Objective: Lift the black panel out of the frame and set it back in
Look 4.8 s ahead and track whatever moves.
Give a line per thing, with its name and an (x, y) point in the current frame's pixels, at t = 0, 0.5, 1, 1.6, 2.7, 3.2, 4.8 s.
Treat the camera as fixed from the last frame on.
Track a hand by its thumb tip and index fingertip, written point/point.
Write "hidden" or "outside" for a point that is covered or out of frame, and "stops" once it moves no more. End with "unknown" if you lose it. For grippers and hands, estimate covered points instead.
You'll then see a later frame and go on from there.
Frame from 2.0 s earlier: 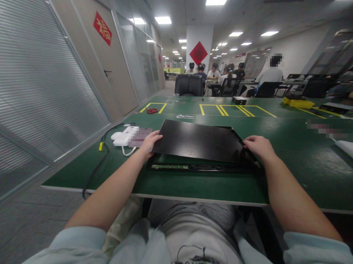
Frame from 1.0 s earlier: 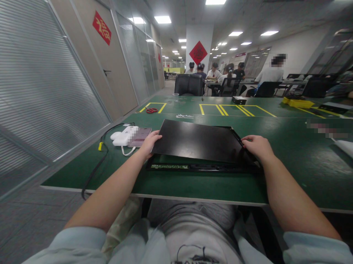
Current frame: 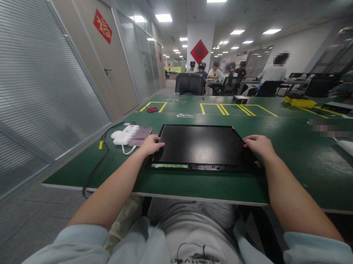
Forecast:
left hand: (166, 145)/(163, 144) (165, 146)/(163, 142) (165, 146)/(162, 143) (164, 144)/(163, 137) unknown

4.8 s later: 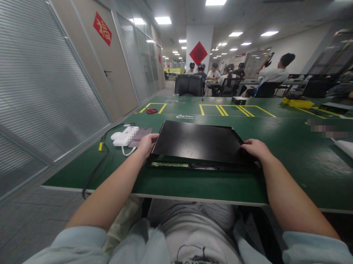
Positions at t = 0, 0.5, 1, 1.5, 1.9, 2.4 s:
black flat panel: (199, 142) (199, 143) (199, 139) (201, 132) (211, 131) (252, 122)
left hand: (158, 137)/(164, 136) (169, 142)/(164, 139) (168, 138)/(164, 136) (160, 131)/(159, 129) (157, 129)/(161, 131) (161, 139)/(162, 135)
right hand: (242, 146)/(242, 145) (242, 146)/(242, 145) (241, 144)/(241, 141) (248, 133)/(245, 131) (260, 132)/(256, 125) (266, 131)/(275, 128)

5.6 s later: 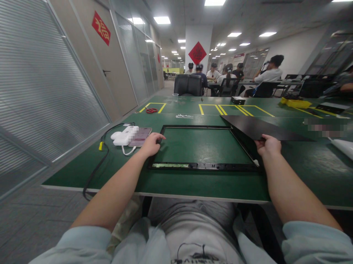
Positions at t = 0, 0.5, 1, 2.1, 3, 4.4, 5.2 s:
black flat panel: hidden (244, 121) (217, 122) (203, 130) (203, 137) (201, 139) (201, 140)
left hand: (157, 146)/(165, 140) (161, 134)/(160, 131) (164, 135)/(161, 131) (167, 138)/(160, 133) (169, 142)/(162, 134) (169, 144)/(162, 133) (168, 145)/(164, 134)

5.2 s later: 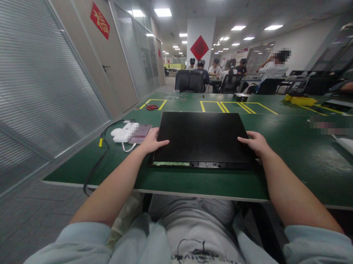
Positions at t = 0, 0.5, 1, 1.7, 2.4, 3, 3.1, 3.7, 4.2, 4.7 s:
left hand: (169, 142)/(165, 131) (169, 144)/(164, 137) (169, 145)/(164, 139) (169, 145)/(165, 134) (159, 139)/(162, 134) (159, 140)/(163, 136) (159, 140)/(163, 135) (160, 135)/(158, 126) (159, 133)/(156, 124) (162, 131)/(155, 125)

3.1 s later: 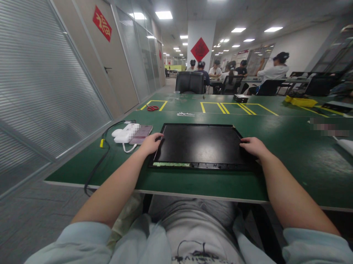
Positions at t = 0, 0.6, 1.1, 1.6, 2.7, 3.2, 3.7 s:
left hand: (160, 141)/(164, 136) (161, 135)/(159, 127) (160, 134)/(157, 125) (163, 132)/(155, 126) (164, 129)/(164, 129) (166, 134)/(168, 130) (166, 134)/(167, 130)

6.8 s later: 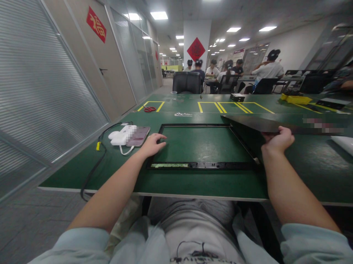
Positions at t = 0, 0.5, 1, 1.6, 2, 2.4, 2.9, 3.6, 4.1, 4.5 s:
black flat panel: (268, 125) (266, 126) (264, 125) (263, 126) (260, 127) (260, 126) (249, 122) (214, 130) (195, 133) (193, 135)
left hand: (165, 143)/(166, 140) (165, 144)/(166, 140) (165, 144)/(167, 141) (164, 145)/(167, 141) (165, 145)/(167, 141) (165, 145)/(167, 141) (164, 143)/(167, 139) (156, 129)/(163, 130) (154, 131)/(157, 125) (156, 132)/(157, 127)
right hand: (278, 129)/(284, 128) (271, 132)/(277, 131) (263, 133)/(268, 130) (260, 133)/(264, 131) (259, 136)/(263, 133) (258, 134)/(262, 131) (257, 129)/(260, 126) (260, 129)/(257, 122) (242, 136)/(239, 135) (242, 136)/(241, 134)

